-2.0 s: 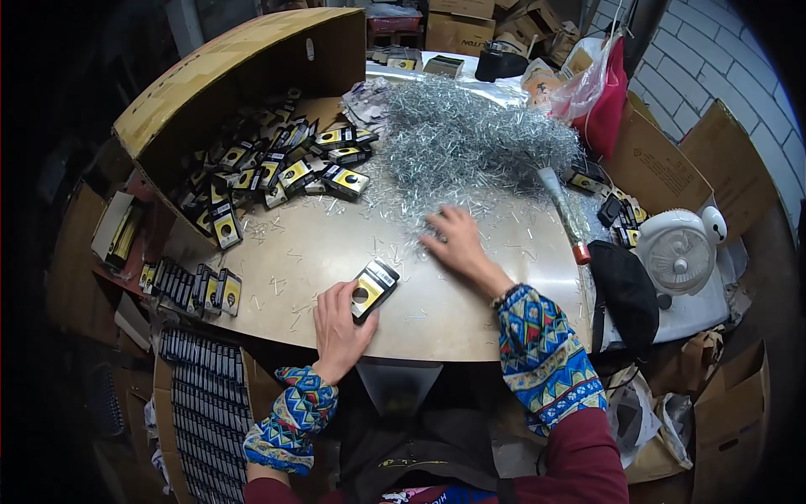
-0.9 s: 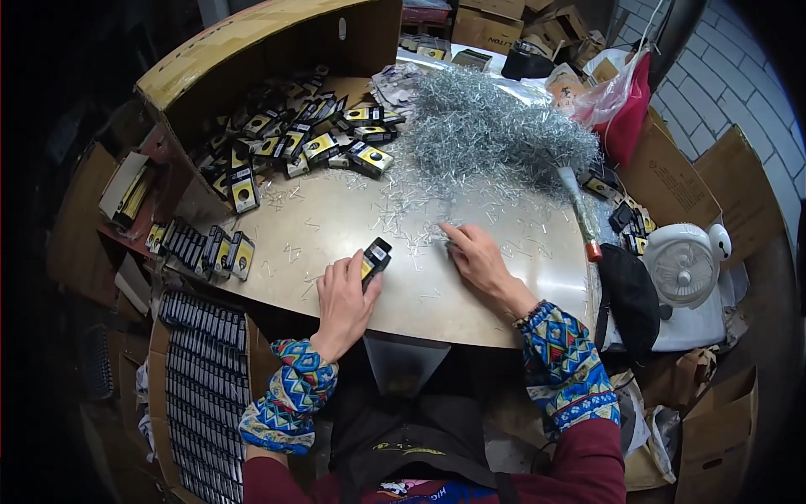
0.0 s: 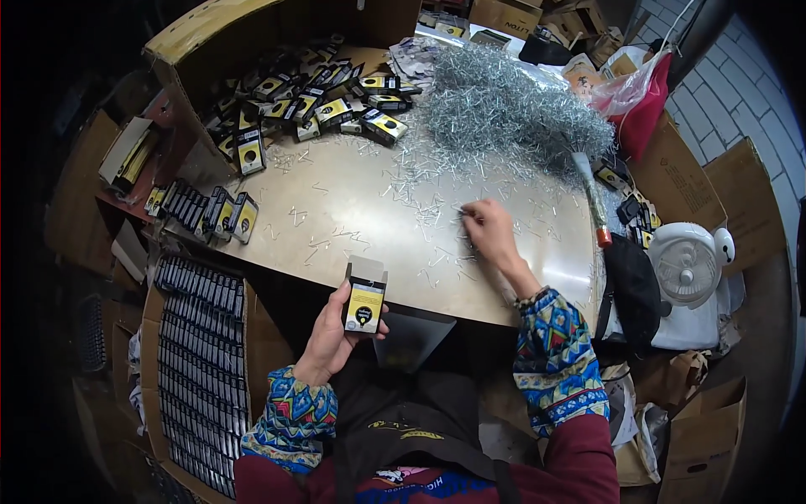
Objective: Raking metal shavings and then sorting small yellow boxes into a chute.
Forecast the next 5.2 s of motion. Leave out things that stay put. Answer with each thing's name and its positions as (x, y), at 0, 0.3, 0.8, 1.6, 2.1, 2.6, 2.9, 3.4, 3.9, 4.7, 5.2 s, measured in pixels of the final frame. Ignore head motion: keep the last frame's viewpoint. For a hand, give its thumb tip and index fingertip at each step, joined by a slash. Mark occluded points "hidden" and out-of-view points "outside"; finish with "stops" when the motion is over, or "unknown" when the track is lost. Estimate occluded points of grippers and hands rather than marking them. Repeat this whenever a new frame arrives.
small yellow and black box: (364, 306) (367, 324) (363, 346) (361, 381) (389, 388) (392, 393) (390, 389) (375, 388) (374, 356) (384, 342) (382, 337)
bunch of thin metal pins: (467, 233) (463, 247) (460, 248) (434, 246) (428, 258) (383, 316) (392, 364) (378, 382) (380, 349) hidden hidden
left hand: (341, 283)/(374, 292) (352, 301)/(375, 302) (358, 324)/(369, 315) (361, 366)/(366, 358) (388, 374)/(394, 364) (386, 377)/(390, 372) (404, 389)/(390, 369) (383, 400)/(368, 363) (397, 365)/(360, 324) (408, 355)/(365, 312) (404, 349)/(348, 305)
right hand: (460, 222)/(462, 204) (474, 224)/(475, 205) (476, 221)/(473, 207) (456, 231)/(441, 212) (461, 239)/(461, 217) (396, 326)/(393, 298) (430, 348)/(410, 339) (398, 389)/(385, 375) (400, 356)/(397, 337) (402, 342)/(415, 307) (407, 331)/(425, 298)

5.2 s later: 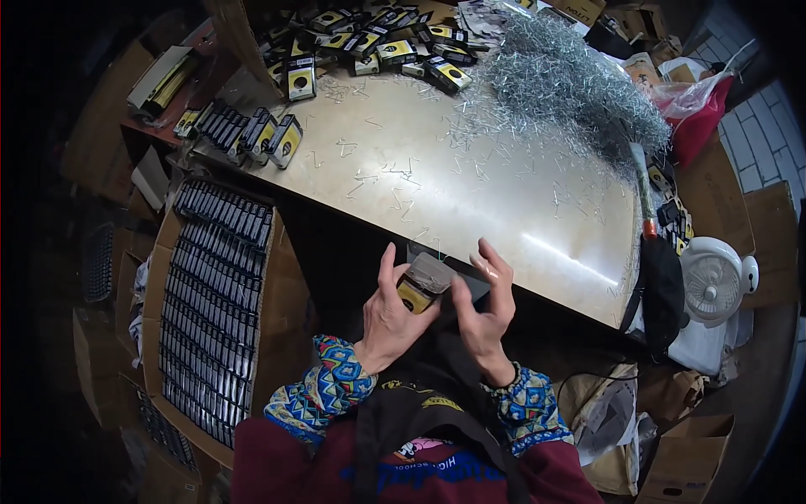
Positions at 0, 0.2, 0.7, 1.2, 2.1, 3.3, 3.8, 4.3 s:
small yellow and black box: (419, 286) (427, 290) (419, 294) (417, 297) (490, 231) hidden (305, 147) (305, 147)
small yellow and black box: (300, 81) (300, 81) (300, 81) (300, 81) (300, 81) (328, 135) (359, 273) (375, 324)
bunch of thin metal pins: hidden hidden hidden hidden hidden (506, 184) (480, 170) (475, 166)
left hand: (436, 303)/(388, 245) (442, 305)/(394, 247) (438, 308)/(415, 270) (430, 307)/(412, 269) (472, 247)/(461, 209) (333, 108)/(338, 102) (357, 235)/(370, 236) (376, 304)/(382, 299)
right hand: (446, 284)/(473, 251) (439, 292)/(459, 265) (434, 302)/(441, 273) (430, 301)/(431, 284) (505, 242)/(511, 223) (496, 201)/(507, 176) (472, 186)/(475, 159) (463, 184)/(467, 157)

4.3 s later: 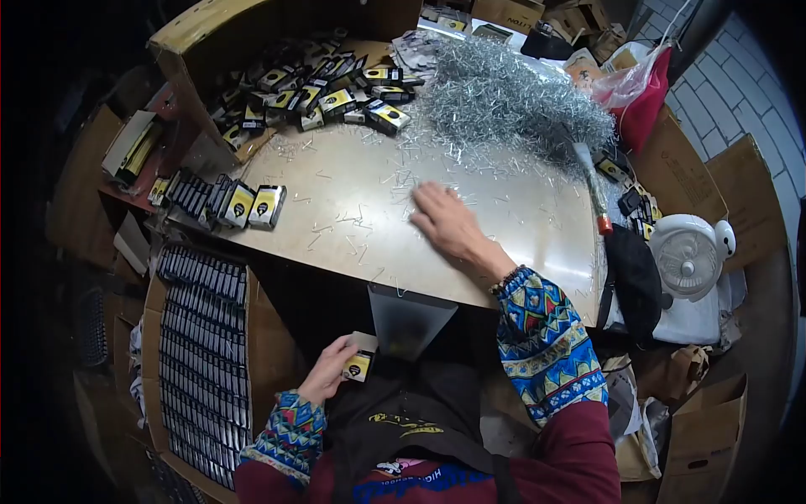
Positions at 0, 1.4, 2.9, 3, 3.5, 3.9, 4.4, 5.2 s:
small yellow and black box: (267, 207) (267, 207) (267, 207) (267, 207) (267, 207) (267, 207) (267, 207) (259, 186)
small yellow and black box: (358, 363) (396, 376) (400, 325) (400, 325) (398, 323) (390, 326) (385, 320) (277, 209)
bunch of thin metal pins: (426, 202) (396, 355) (410, 312) (410, 313) (407, 313) hidden hidden hidden
left hand: (356, 344)/(362, 338) (413, 381)/(388, 350) (413, 344)/(387, 303) (414, 345)/(388, 304) (411, 339)/(385, 302) (407, 336)/(382, 302) (399, 334)/(378, 304) (262, 188)/(249, 179)
right hand: (416, 220)/(418, 194) (417, 342)/(404, 329) (431, 311)/(428, 301) (429, 314)/(426, 300) (422, 305)/(435, 274) (406, 333)/(404, 314) (397, 325)/(397, 313) (280, 235)/(285, 178)

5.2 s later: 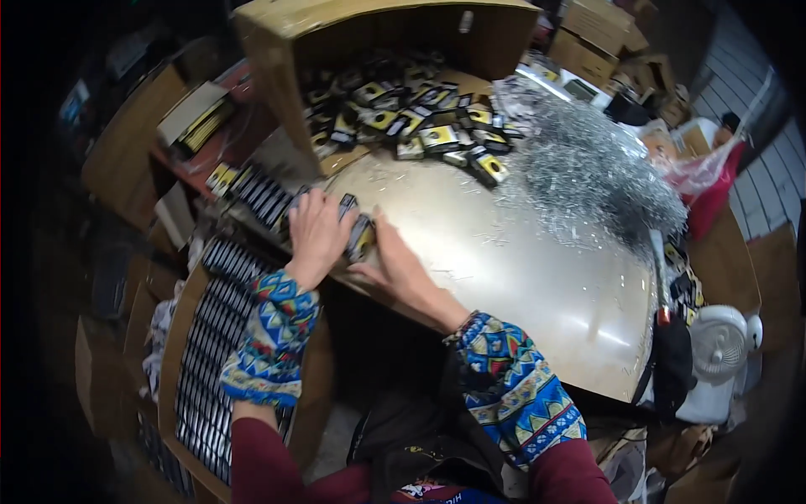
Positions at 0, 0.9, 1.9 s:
small yellow and black box: (487, 168) (471, 143) (390, 377)
bunch of thin metal pins: hidden (485, 206) (523, 278)
left hand: (350, 213)/(336, 199) (475, 157)/(459, 137) (387, 359)/(395, 354)
right hand: (361, 267)/(379, 210) (473, 218)/(478, 200) (523, 272)/(535, 248)

